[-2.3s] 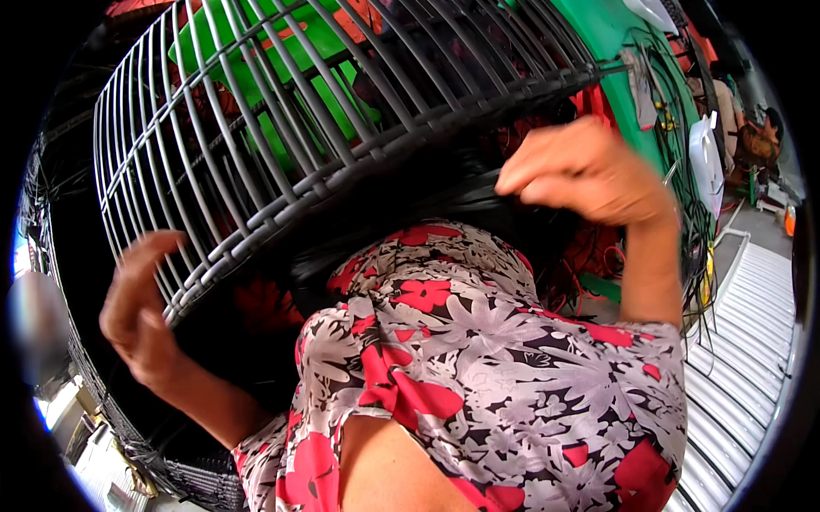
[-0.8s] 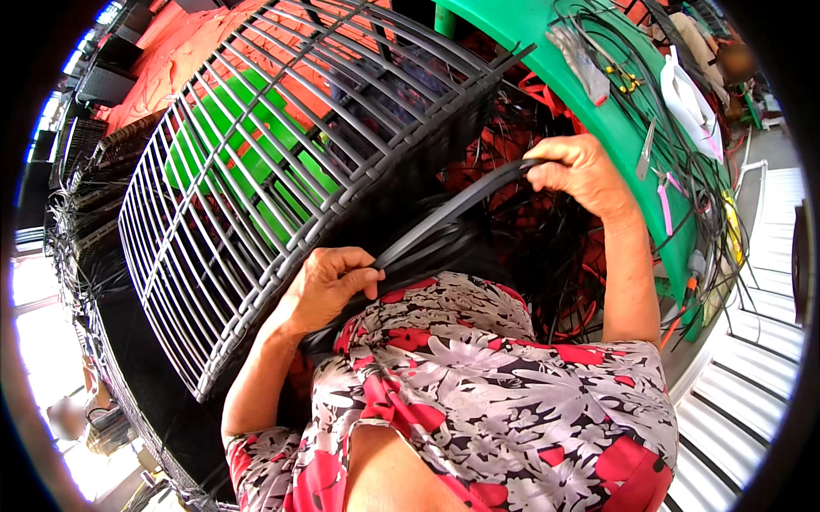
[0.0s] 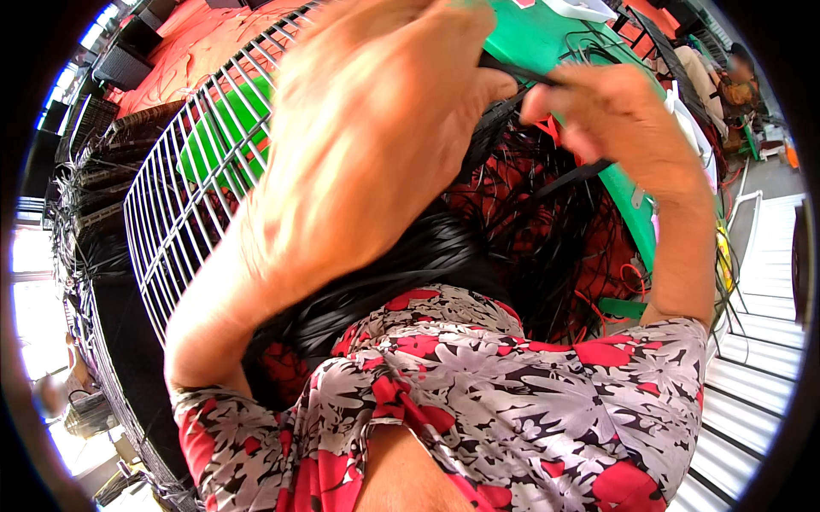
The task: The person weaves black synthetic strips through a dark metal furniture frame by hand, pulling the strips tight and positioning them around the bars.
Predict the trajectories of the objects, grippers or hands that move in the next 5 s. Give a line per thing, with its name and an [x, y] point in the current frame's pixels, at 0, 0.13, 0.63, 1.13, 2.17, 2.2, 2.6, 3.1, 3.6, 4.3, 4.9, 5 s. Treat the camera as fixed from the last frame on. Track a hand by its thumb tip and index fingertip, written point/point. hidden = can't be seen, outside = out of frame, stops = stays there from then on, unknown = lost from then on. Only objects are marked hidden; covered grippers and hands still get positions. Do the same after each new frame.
pair of black synthetic weaving strips: [519, 73] [528, 124] [472, 148] [436, 134] [418, 139] [422, 142] [422, 210] [444, 219] [448, 174] [456, 102] [424, 63] [416, 60]
left hand: [487, 103]/[472, 63] [534, 235]/[503, 165] [509, 124]/[544, 151] [346, 98]/[370, 95] [454, 213]/[462, 191] [440, 203]/[446, 179] [377, 195]/[393, 199] [404, 209]/[414, 199] [440, 165]/[433, 171] [437, 104]/[435, 100] [419, 66]/[412, 69] [412, 67]/[405, 69]
right hand: [547, 103]/[544, 122] [582, 74]/[556, 40] [574, 160]/[553, 116] [635, 209]/[635, 189] [436, 171]/[438, 174] [444, 176]/[445, 178] [475, 240]/[471, 228] [489, 232]/[483, 217] [462, 172]/[462, 182] [466, 88]/[479, 87] [439, 70]/[425, 63] [433, 70]/[418, 63]

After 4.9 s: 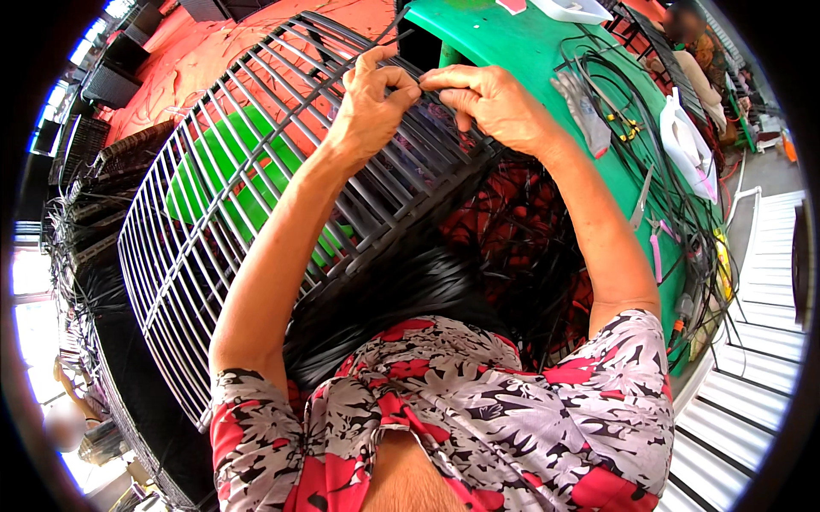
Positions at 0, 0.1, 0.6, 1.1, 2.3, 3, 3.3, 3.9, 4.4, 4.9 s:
pair of black synthetic weaving strips: [422, 88] [413, 88] [422, 124] [403, 113] [357, 161] [363, 185] [345, 174] [335, 210] [355, 206] [369, 202]
left hand: [417, 92]/[409, 94] [409, 96]/[402, 97] [396, 140]/[393, 135] [387, 121]/[385, 123] [359, 170]/[356, 161] [363, 204]/[358, 187] [341, 189]/[337, 184] [327, 230]/[319, 216] [348, 216]/[350, 200] [355, 204]/[358, 194]
right hand: [438, 98]/[423, 88] [432, 100]/[416, 89] [439, 126]/[445, 120] [419, 114]/[411, 105] [357, 160]/[345, 151] [375, 182]/[374, 183] [360, 174]/[350, 167] [345, 201]/[346, 197] [356, 208]/[355, 199] [367, 202]/[369, 192]

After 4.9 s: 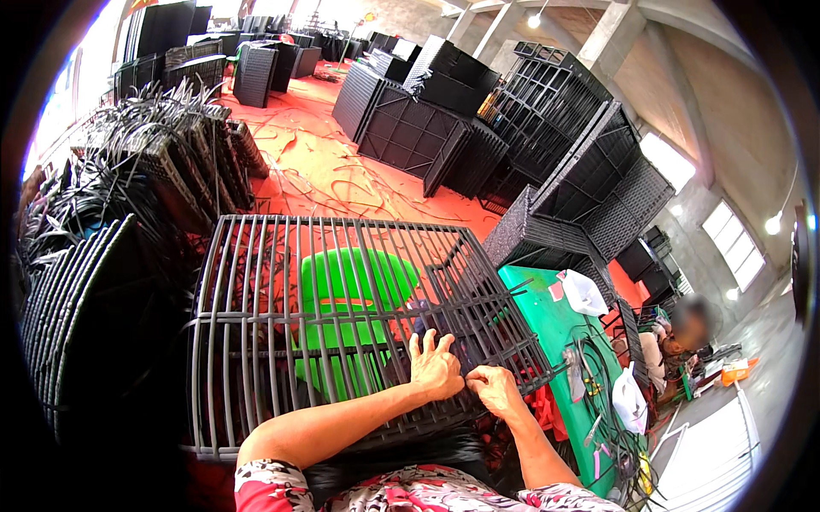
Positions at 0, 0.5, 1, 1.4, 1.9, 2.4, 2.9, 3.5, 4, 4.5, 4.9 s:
pair of black synthetic weaving strips: [465, 383] [464, 373] [464, 352] [459, 366] [423, 376] [430, 366] [408, 386] [399, 390] [403, 377] [396, 367] [386, 380]
left hand: [454, 380]/[453, 375] [452, 370]/[453, 368] [425, 355]/[419, 352] [420, 376]/[425, 369] [415, 385]/[412, 372] [420, 369]/[418, 365] [385, 388]/[384, 377] [389, 396]/[390, 389] [395, 384]/[388, 381] [363, 346]/[357, 338] [355, 393]/[362, 381]
right hand: [469, 382]/[469, 377] [471, 383]/[471, 370] [471, 354]/[467, 351] [472, 367]/[472, 368] [437, 375]/[434, 371] [439, 363]/[429, 357] [425, 384]/[423, 380] [410, 387]/[407, 383] [410, 384]/[406, 370] [407, 371]/[406, 371] [398, 381]/[399, 375]

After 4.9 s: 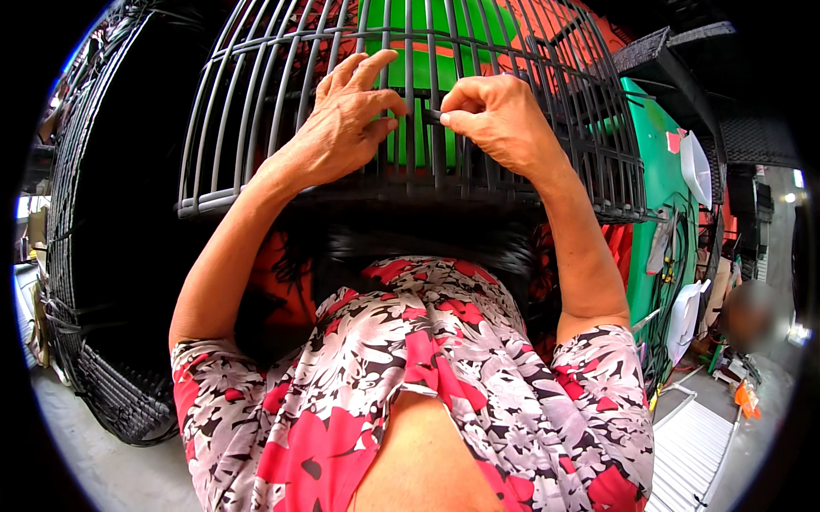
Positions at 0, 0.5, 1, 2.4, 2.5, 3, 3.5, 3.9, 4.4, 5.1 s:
pair of black synthetic weaving strips: [430, 115] [410, 111] [383, 110] [316, 115] [312, 116] [282, 108] [276, 108] [240, 106] [239, 126] [207, 115]
left hand: [386, 127]/[400, 112] [391, 116]/[385, 113] [331, 125]/[338, 116] [297, 129]/[307, 107] [296, 121]/[298, 116] [256, 119]/[264, 98] [261, 118]/[264, 112] [235, 100]/[233, 105] [237, 139]/[246, 115] [208, 135]/[197, 126]
right hand: [446, 117]/[451, 113] [424, 112]/[424, 100] [399, 110]/[403, 106] [328, 117]/[328, 112] [322, 115]/[322, 106] [297, 107]/[301, 105] [284, 98]/[285, 92] [236, 100]/[241, 108] [239, 129]/[247, 124] [208, 119]/[216, 119]

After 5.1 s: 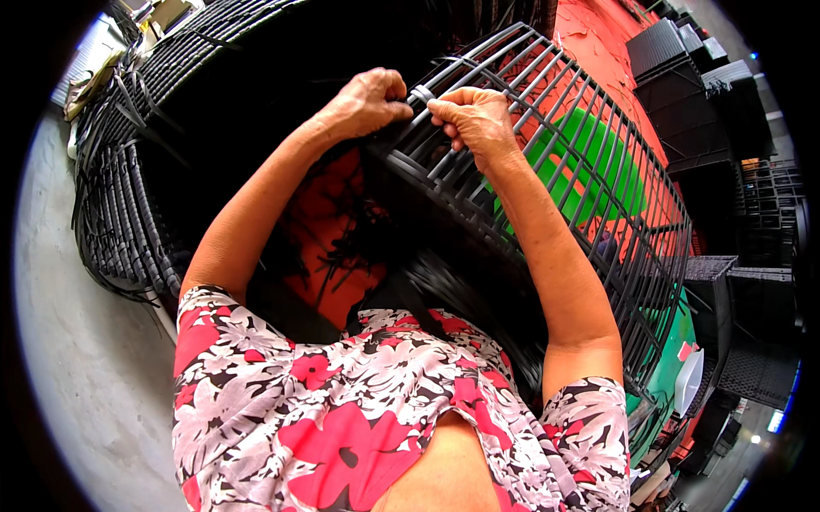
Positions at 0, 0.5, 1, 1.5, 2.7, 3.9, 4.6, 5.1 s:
pair of black synthetic weaving strips: [423, 96] [416, 100] [413, 101] [417, 100] [449, 63] [409, 82] [413, 78] [433, 67]
left hand: [406, 109]/[401, 93] [406, 106]/[407, 99] [404, 104]/[406, 97] [404, 100]/[408, 95] [412, 99]/[416, 92] [392, 98]/[408, 89] [388, 101]/[407, 90] [389, 105]/[407, 91]
right hand: [428, 101]/[432, 108] [422, 106]/[424, 109] [420, 107]/[425, 109] [421, 104]/[425, 106] [456, 69]/[455, 73] [421, 87]/[425, 89] [425, 82]/[427, 85] [443, 75]/[444, 80]

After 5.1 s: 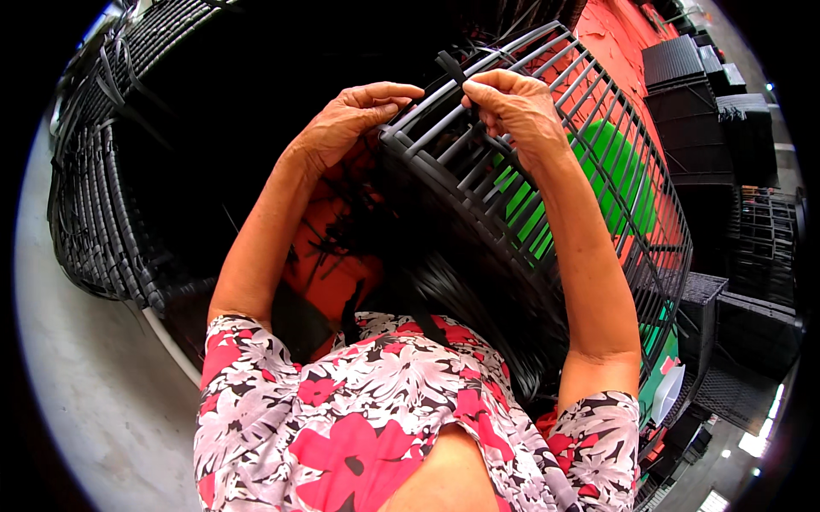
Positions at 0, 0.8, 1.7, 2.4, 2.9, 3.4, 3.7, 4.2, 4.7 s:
pair of black synthetic weaving strips: [455, 72] [447, 69] [390, 118] [407, 116] [414, 129] [416, 123] [424, 131] [447, 147] [466, 176]
left hand: [403, 105]/[422, 93] [368, 116]/[370, 119] [376, 102]/[380, 103] [403, 125]/[400, 112] [391, 138]/[410, 148] [419, 139]/[417, 155] [428, 142]/[435, 139] [447, 187]/[466, 174] [527, 285]/[513, 278]
right hand: [466, 82]/[464, 86] [462, 79]/[459, 77] [405, 129]/[402, 116] [409, 123]/[410, 101] [422, 131]/[422, 97] [463, 159]/[440, 143] [469, 143]/[454, 125] [467, 181]/[476, 175] [480, 176]/[473, 173]

